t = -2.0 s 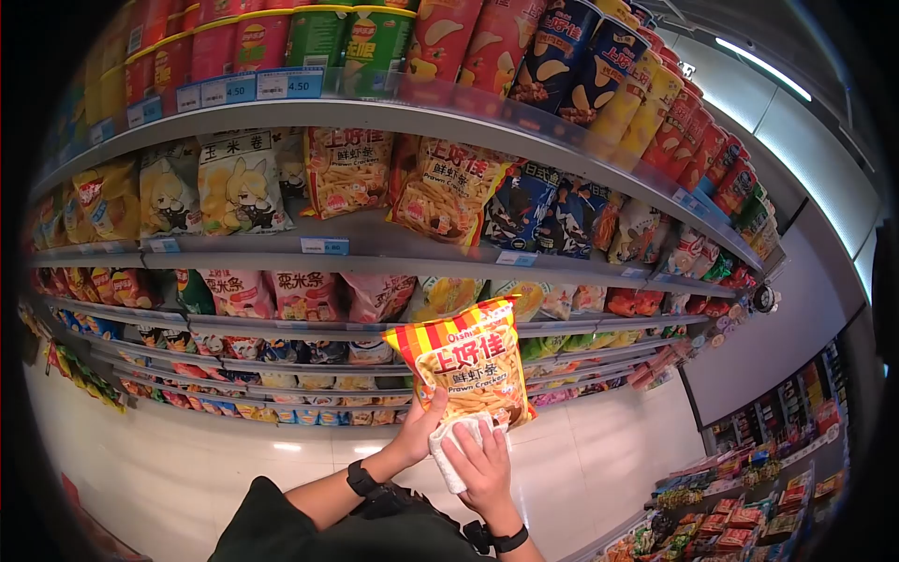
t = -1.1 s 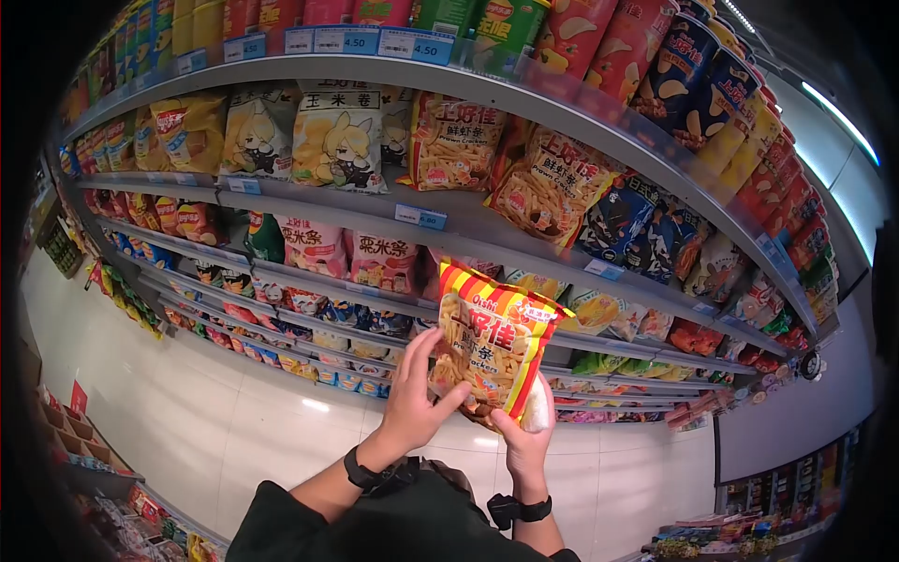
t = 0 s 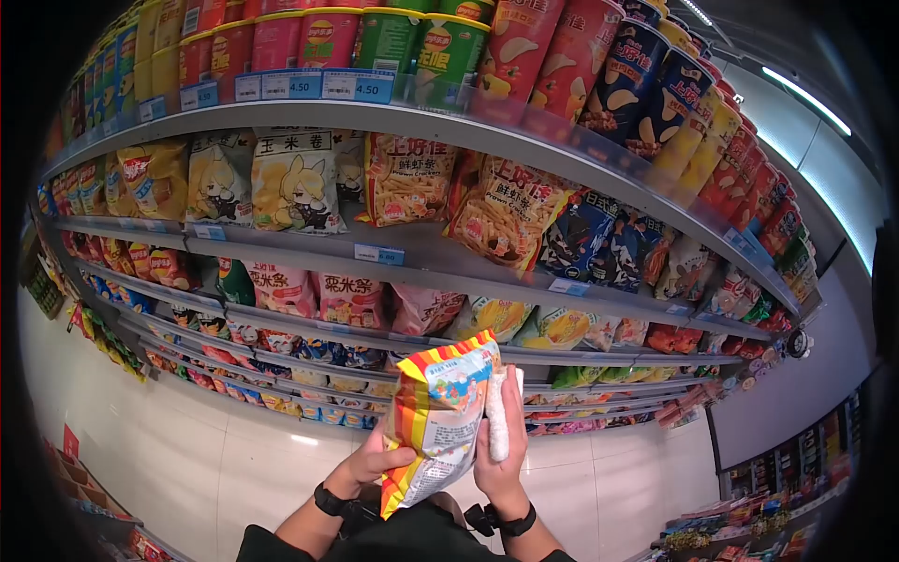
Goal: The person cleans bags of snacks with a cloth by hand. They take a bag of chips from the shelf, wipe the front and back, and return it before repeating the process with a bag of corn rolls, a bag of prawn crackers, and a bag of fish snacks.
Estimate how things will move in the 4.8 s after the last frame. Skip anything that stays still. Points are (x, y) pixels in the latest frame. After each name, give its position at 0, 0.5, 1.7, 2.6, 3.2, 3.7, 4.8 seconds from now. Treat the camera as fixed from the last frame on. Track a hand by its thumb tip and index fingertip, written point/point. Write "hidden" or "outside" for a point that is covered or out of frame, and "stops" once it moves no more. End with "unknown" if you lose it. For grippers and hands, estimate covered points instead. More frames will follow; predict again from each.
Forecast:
white cloth: (499, 414) (443, 437) (473, 484) (503, 539) (457, 398) (455, 265) (508, 295)
yellow and red prawn cracker bag: (438, 419) (408, 409) (426, 427) (423, 492) (289, 273) (381, 175) (415, 181)
yellow and red prawn cracker bag: (508, 212) (508, 212) (508, 212) (508, 212) (508, 212) (508, 212) (495, 236)
left hand: (406, 451)/(416, 402) (391, 439)/(391, 391) (425, 465)/(397, 408) (392, 559)/(380, 511) (301, 361)/(303, 300) (381, 217)/(354, 172) (419, 236)/(405, 189)
right hand: (479, 423)/(501, 382) (428, 446)/(438, 408) (453, 486)/(481, 450) (462, 537)/(486, 508) (436, 391)/(474, 380) (443, 264)/(461, 237) (507, 289)/(518, 271)

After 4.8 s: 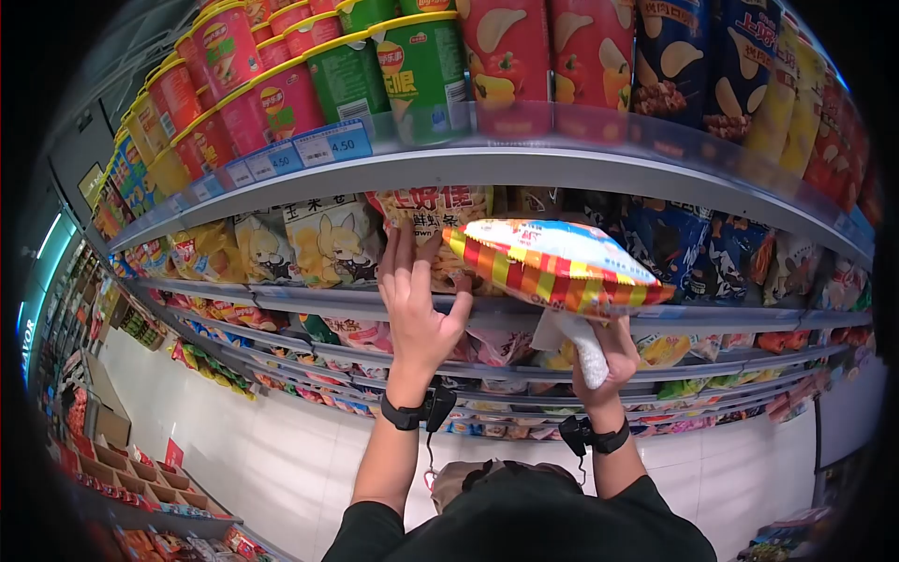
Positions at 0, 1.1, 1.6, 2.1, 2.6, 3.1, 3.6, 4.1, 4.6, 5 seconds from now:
white cloth: (579, 343) (500, 417) (552, 392) (556, 390) (611, 366) (490, 431) (487, 424) (512, 397) (564, 377) (539, 410)
yellow and red prawn cracker bag: (559, 270) (512, 345) (519, 375) (498, 390) (505, 393) (438, 356) (425, 358) (392, 372) (445, 416) (454, 389)
left hand: (465, 286)/(435, 238) (520, 408)/(468, 351) (526, 433)/(503, 387) (505, 447)/(480, 407) (506, 446)/(487, 410) (427, 420)/(396, 391) (412, 422)/(387, 393) (355, 424)/(359, 388) (417, 457)/(393, 409) (430, 402)/(366, 370)
right hand: (577, 336)/(590, 312) (503, 433)/(491, 401) (533, 409)/(543, 374) (547, 399)/(557, 369) (601, 373)/(623, 342) (496, 444)/(479, 435) (482, 445)/(471, 429) (509, 411)/(504, 393) (538, 389)/(537, 355) (508, 463)/(512, 374)

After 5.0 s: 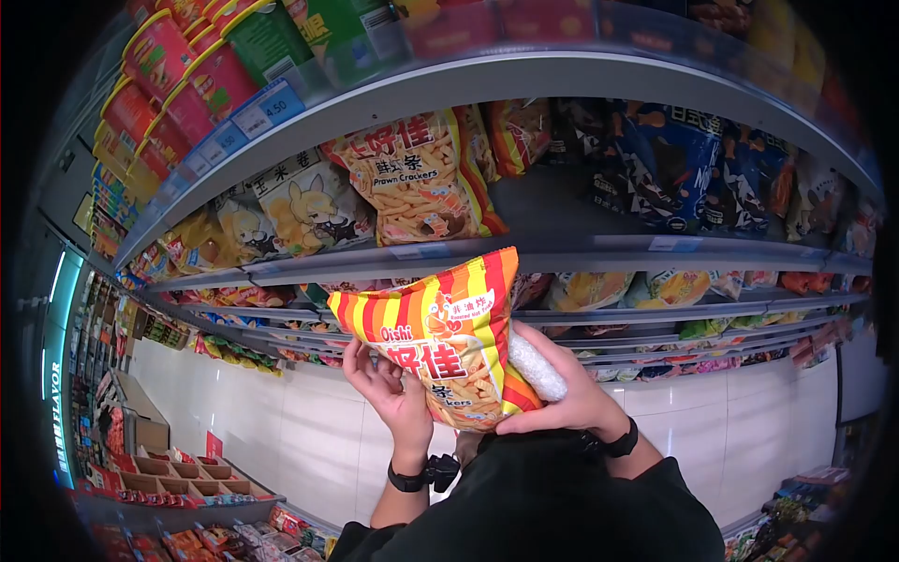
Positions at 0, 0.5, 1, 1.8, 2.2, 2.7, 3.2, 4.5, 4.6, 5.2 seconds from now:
white cloth: (537, 365) (473, 423) (500, 365) (514, 367) (486, 387) (546, 376) (595, 366) (649, 289) (658, 298) (659, 322)
yellow and red prawn cracker bag: (442, 346) (378, 362) (417, 364) (473, 387) (428, 355) (446, 310) (537, 272) (563, 156) (562, 157) (547, 170)
left hand: (419, 363)/(351, 335) (442, 446)/(388, 377) (441, 411)/(412, 361) (451, 392)/(453, 345) (390, 370)/(414, 342) (429, 361)/(400, 312) (538, 315)/(443, 239) (552, 200)/(575, 153) (549, 201)/(573, 150) (511, 248)/(504, 228)
right hand: (505, 426)/(504, 325) (475, 460)/(442, 425) (484, 388)/(477, 329) (494, 395)/(492, 330) (480, 409)/(468, 369) (528, 387)/(535, 342) (569, 369)/(581, 326) (638, 294)/(648, 273) (650, 302)/(659, 282) (654, 325)/(667, 304)

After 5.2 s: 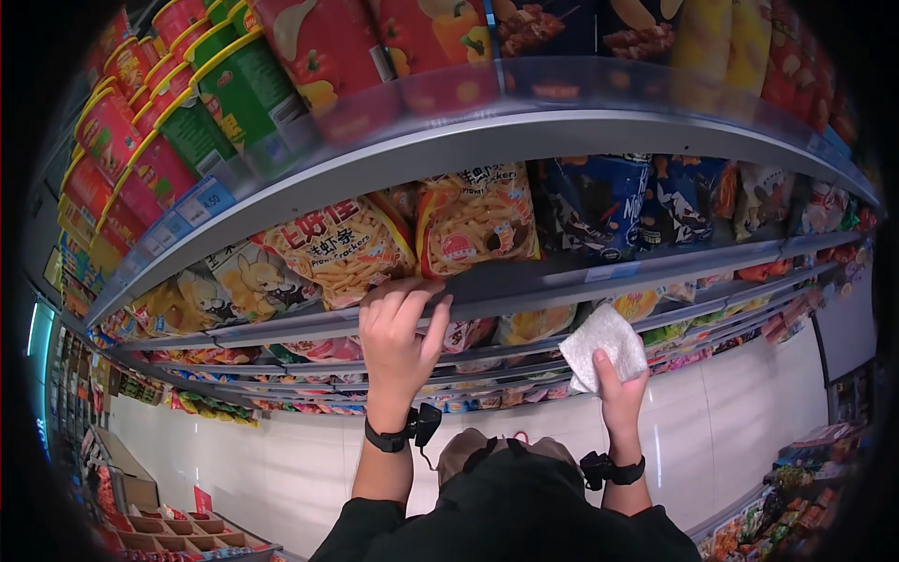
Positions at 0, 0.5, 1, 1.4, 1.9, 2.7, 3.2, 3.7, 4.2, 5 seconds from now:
white cloth: (604, 348) (593, 400) (580, 412) (652, 321) (641, 274) (692, 402) (654, 360) (631, 405) (616, 428) (615, 440)
blue and white fish snack bag: (596, 205) (596, 205) (596, 205) (596, 205) (616, 200) (622, 377) (571, 404) (572, 391) (595, 359) (552, 342)
left hand: (444, 304)/(435, 287) (477, 329)/(465, 295) (488, 239)/(465, 179) (584, 218)/(555, 166) (578, 150)/(558, 134) (648, 458)/(590, 346) (575, 424)/(529, 387) (568, 418)/(530, 379) (582, 391)/(547, 359) (517, 422)/(495, 376)
right hand: (598, 353)/(611, 329) (589, 402)/(606, 380) (580, 417)/(591, 399) (661, 326)/(661, 303) (651, 274)/(649, 252) (665, 384)/(649, 350) (645, 376)/(649, 335) (621, 423)/(624, 392) (615, 451)/(606, 432) (614, 455)/(606, 449)

